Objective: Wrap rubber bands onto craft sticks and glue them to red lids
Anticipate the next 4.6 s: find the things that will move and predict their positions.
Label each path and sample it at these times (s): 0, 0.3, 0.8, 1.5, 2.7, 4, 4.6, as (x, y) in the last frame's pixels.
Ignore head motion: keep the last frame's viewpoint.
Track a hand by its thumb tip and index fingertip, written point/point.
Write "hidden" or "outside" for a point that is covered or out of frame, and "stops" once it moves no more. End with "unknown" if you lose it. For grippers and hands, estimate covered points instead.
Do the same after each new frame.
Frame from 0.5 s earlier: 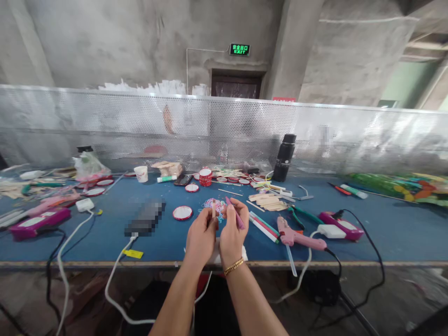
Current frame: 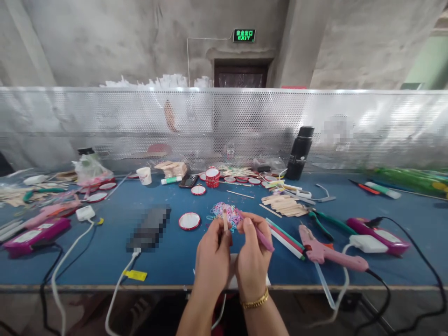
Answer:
right hand: (248, 218)/(242, 218) (244, 214)/(244, 216) (243, 214)/(242, 218) (250, 217)/(246, 227) stops

